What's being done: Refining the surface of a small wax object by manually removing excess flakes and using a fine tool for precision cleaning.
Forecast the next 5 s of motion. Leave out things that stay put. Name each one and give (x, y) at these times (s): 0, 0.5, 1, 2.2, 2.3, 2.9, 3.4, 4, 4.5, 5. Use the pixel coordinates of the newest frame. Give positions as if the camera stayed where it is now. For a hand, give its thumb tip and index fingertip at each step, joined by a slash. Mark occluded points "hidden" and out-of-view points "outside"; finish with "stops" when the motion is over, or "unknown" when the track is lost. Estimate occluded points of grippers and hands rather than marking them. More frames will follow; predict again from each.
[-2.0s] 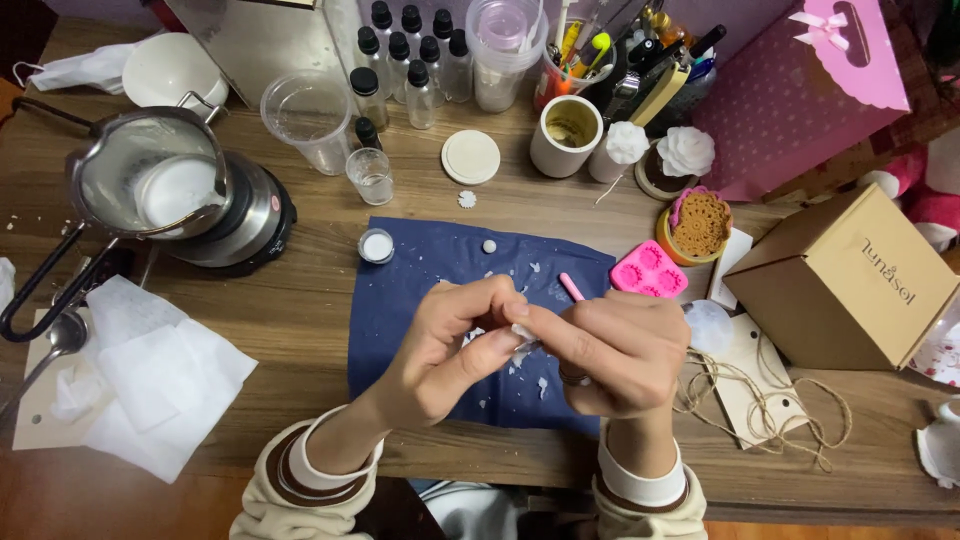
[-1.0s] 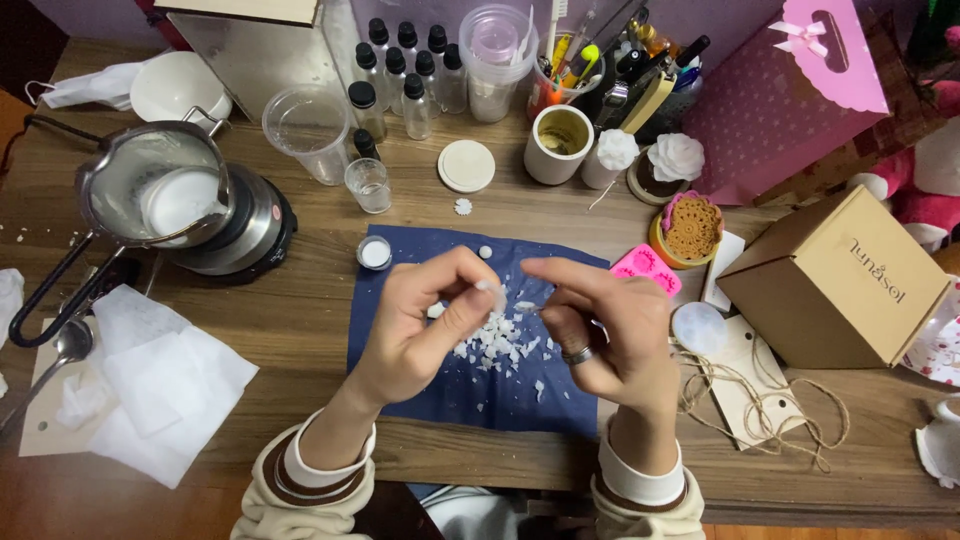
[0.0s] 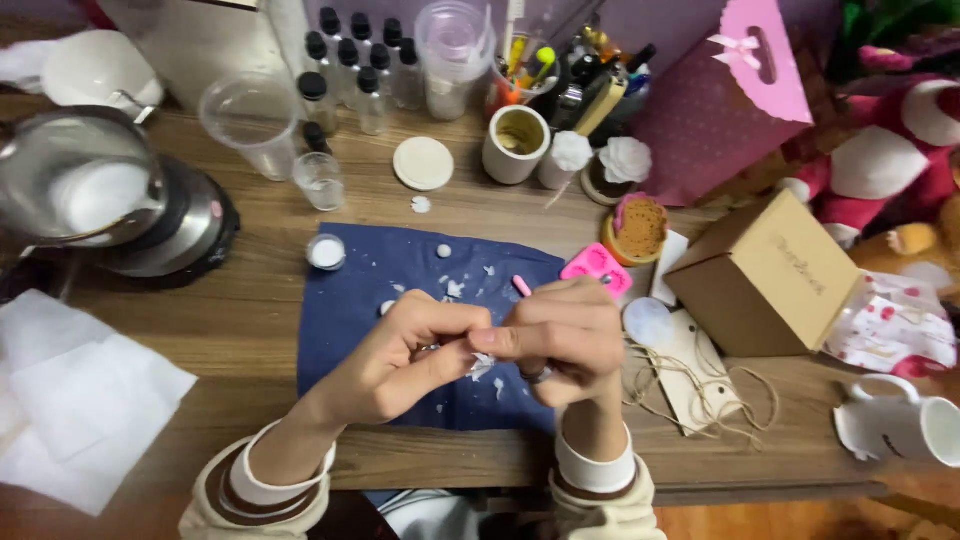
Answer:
small white wax piece: (480, 357) (506, 397) (467, 312) (473, 336) (477, 353) (462, 346) (484, 375) (477, 393) stops
thin metal sculpting tool: (605, 279) hidden hidden (618, 289) (613, 286) hidden hidden (604, 291) (611, 289) (629, 289)
left hand: (481, 340)/(486, 374) (505, 375)/(492, 409) (455, 303)/(468, 336) (463, 313)/(463, 356) (474, 328)/(472, 364) (449, 321)/(462, 359) (485, 360)/(476, 395) (477, 376)/(452, 404) (481, 374)/(461, 403) (480, 374)/(464, 399)
right hand: (512, 335)/(475, 344) (544, 287)/(514, 272) (505, 316)/(478, 275) (497, 343)/(459, 319) (498, 355)/(460, 334) (506, 351)/(462, 326) (517, 366)/(474, 356) (520, 370)/(471, 371) (533, 367)/(476, 376) (545, 368)/(484, 369)

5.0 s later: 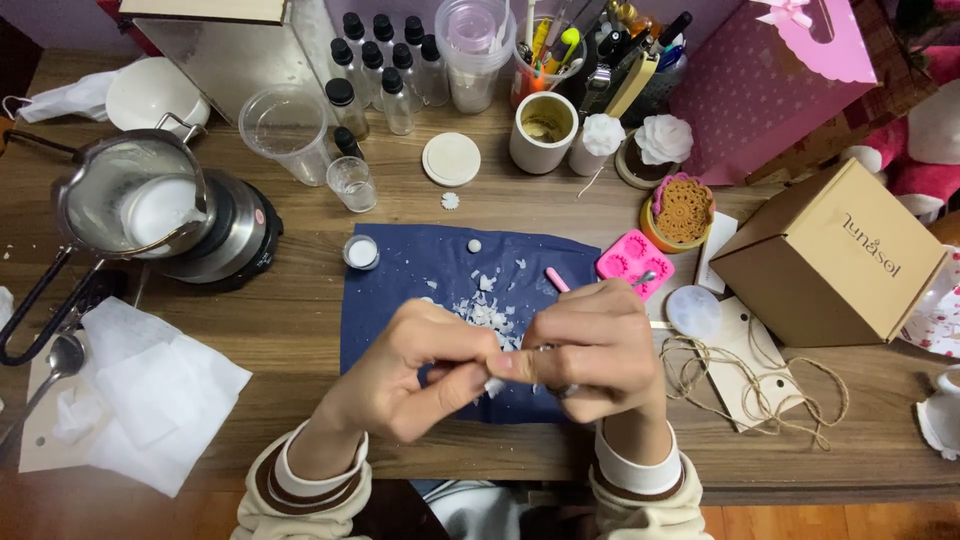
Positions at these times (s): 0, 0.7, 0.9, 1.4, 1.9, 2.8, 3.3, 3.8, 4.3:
small white wax piece: (494, 386) (469, 304) (477, 314) (470, 333) (472, 324) (481, 347) (477, 334) (474, 321) (478, 337)
thin metal sculpting tool: (643, 280) hidden hidden hidden (665, 299) (636, 279) stops
left hand: (491, 371)/(478, 395) (469, 303)/(486, 313) (469, 300)/(491, 300) (470, 324)/(480, 324) (472, 320)/(481, 332) (477, 331)/(482, 337) (491, 343)/(481, 354) (467, 317)/(472, 332) (475, 324)/(464, 347)
right hand: (554, 364)/(496, 365) (520, 319)/(487, 286) (522, 316)/(484, 293) (523, 316)/(479, 321) (537, 311)/(487, 307) (512, 335)/(473, 323) (533, 323)/(482, 341) (538, 317)/(487, 304) (524, 329)/(473, 326)

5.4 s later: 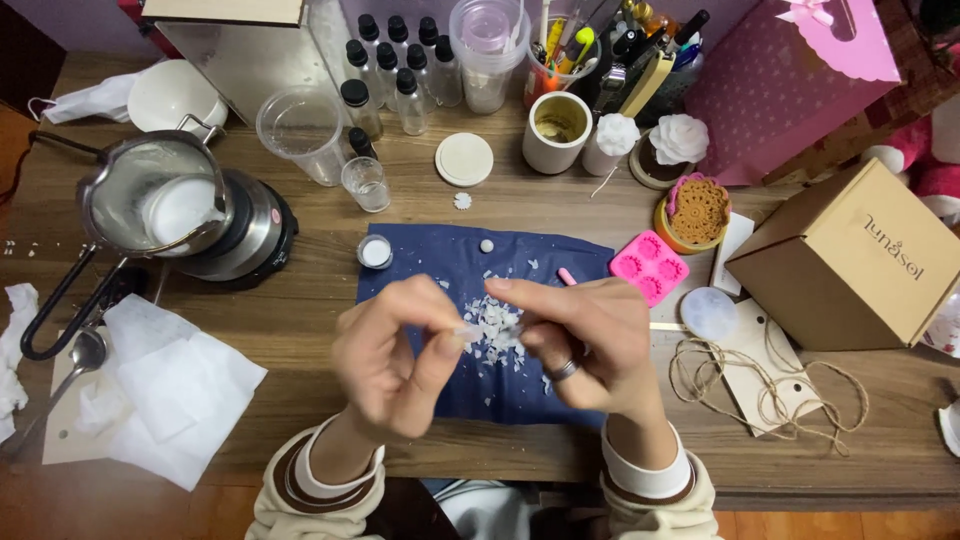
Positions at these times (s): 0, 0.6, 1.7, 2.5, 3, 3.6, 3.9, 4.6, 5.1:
small white wax piece: (470, 333) (483, 341) hidden (442, 385) (443, 406) (494, 335) (486, 353) (424, 298) (481, 349)
left hand: (461, 324)/(472, 332) (470, 335)/(470, 361) (490, 342)/(508, 351) (454, 378)/(440, 367) (433, 380)/(442, 368) (475, 338)/(478, 346) (487, 340)/(494, 310) (426, 280)/(440, 282) (469, 327)/(445, 366)
right hand: (527, 326)/(494, 289) (523, 347)/(487, 313) (541, 328)/(498, 332) (570, 410)/(449, 368) (571, 405)/(458, 389) (531, 332)/(499, 321) (520, 345)/(492, 339) (528, 309)/(488, 297) (583, 387)/(471, 325)

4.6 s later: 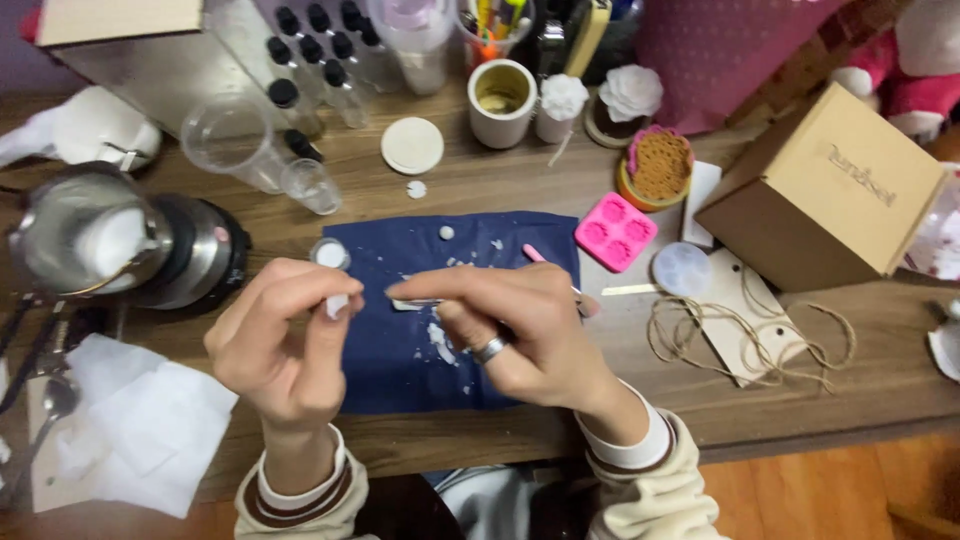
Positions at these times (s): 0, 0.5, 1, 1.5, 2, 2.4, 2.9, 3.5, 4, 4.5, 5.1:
small white wax piece: (336, 305) (393, 352) (414, 322) (428, 310) (424, 308) (421, 306) (427, 269) (422, 340) hidden hidden hidden
thin metal sculpting tool: hidden (572, 276) hidden hidden hidden hidden hidden (544, 299) hidden hidden (615, 338)
pile of white wax flakes: (442, 339) (442, 339) (442, 339) (442, 339) (442, 339) (442, 339) (442, 339) (442, 339) (442, 339) (460, 306) (464, 316)
left hand: (334, 286)/(354, 286) (374, 331)/(370, 372) (394, 314)/(412, 353) (383, 326)/(407, 303) (380, 318)/(399, 317) (383, 305)/(399, 304) (407, 262)/(422, 281) (420, 335)/(425, 345) (445, 335)/(447, 335) (482, 406)/(480, 316) (495, 379)/(491, 380)
right hand: (446, 301)/(404, 294) (484, 381)/(386, 326) (446, 300)/(410, 307) (456, 319)/(457, 302) (508, 266)/(492, 242) (451, 309)/(424, 285) (442, 263)/(426, 257) (454, 324)/(459, 351) (480, 272)/(474, 274) (511, 376)/(507, 315) (545, 358)/(564, 338)

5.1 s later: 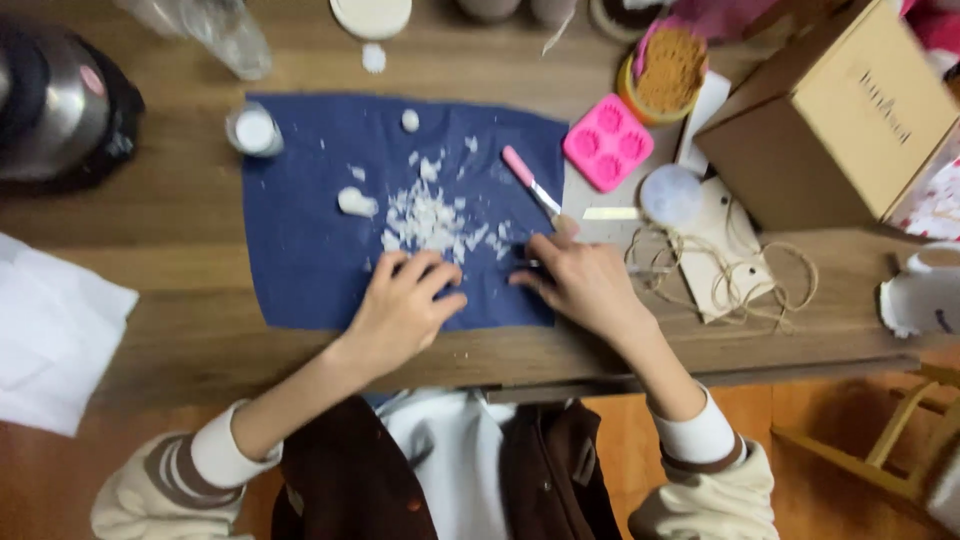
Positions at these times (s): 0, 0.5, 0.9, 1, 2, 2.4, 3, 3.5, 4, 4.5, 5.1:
thin metal sculpting tool: (593, 267) (545, 314) (551, 299) (551, 299) (565, 266) (566, 279) (526, 209) (494, 220) (493, 226) (504, 219) (504, 220)
left hand: (456, 303)/(451, 303) (433, 338)/(450, 297) (449, 411)/(464, 320) (447, 416)/(468, 329) (437, 356)/(419, 347) (391, 285)/(391, 269) (369, 191)/(353, 170) (417, 228)/(419, 195) (424, 234)/(421, 222) (420, 212)/(425, 211) (424, 222)/(427, 217)
right hand: (514, 283)/(537, 264) (461, 373)/(488, 332) (484, 343)/(503, 323) (497, 343)/(501, 323) (497, 271)/(520, 275) (490, 289)/(505, 284) (436, 214)/(444, 161) (446, 237)/(433, 215) (447, 237)/(448, 233) (443, 227)/(446, 216) (449, 234)/(431, 208)

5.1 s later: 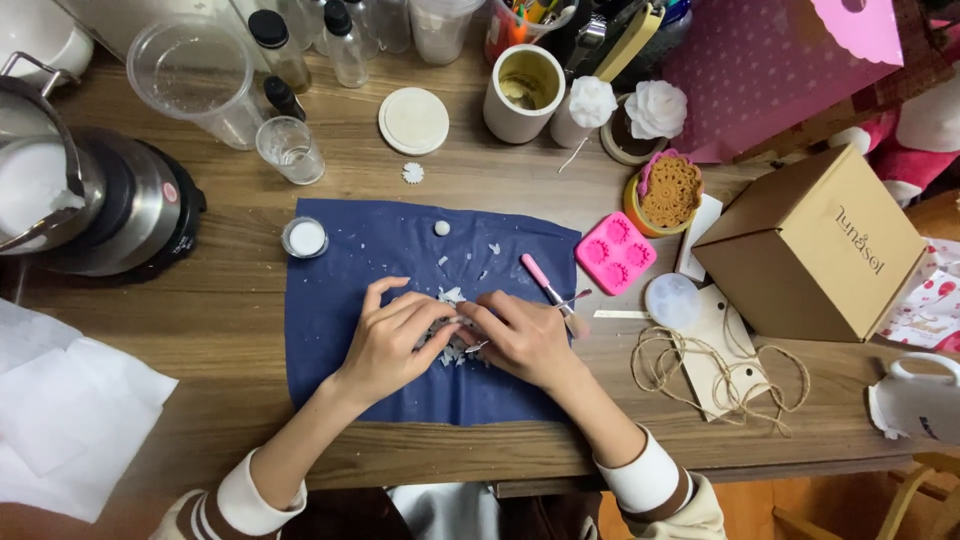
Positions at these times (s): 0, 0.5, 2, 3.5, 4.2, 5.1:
thin metal sculpting tool: (525, 322) (526, 325) (523, 335) (515, 339) (518, 334) (510, 335)
pile of white wax flakes: (456, 334) (456, 335) (453, 311) stops
left hand: (452, 321)/(455, 317) (450, 316)/(457, 311) (455, 336)/(438, 356) (444, 357)/(406, 374) (454, 346)/(431, 357) (439, 328)/(439, 330)
right hand: (472, 331)/(459, 309) (475, 329)/(467, 318) (473, 363)/(469, 348) (466, 381)/(468, 366) (471, 363)/(474, 355) (456, 350)/(444, 329)

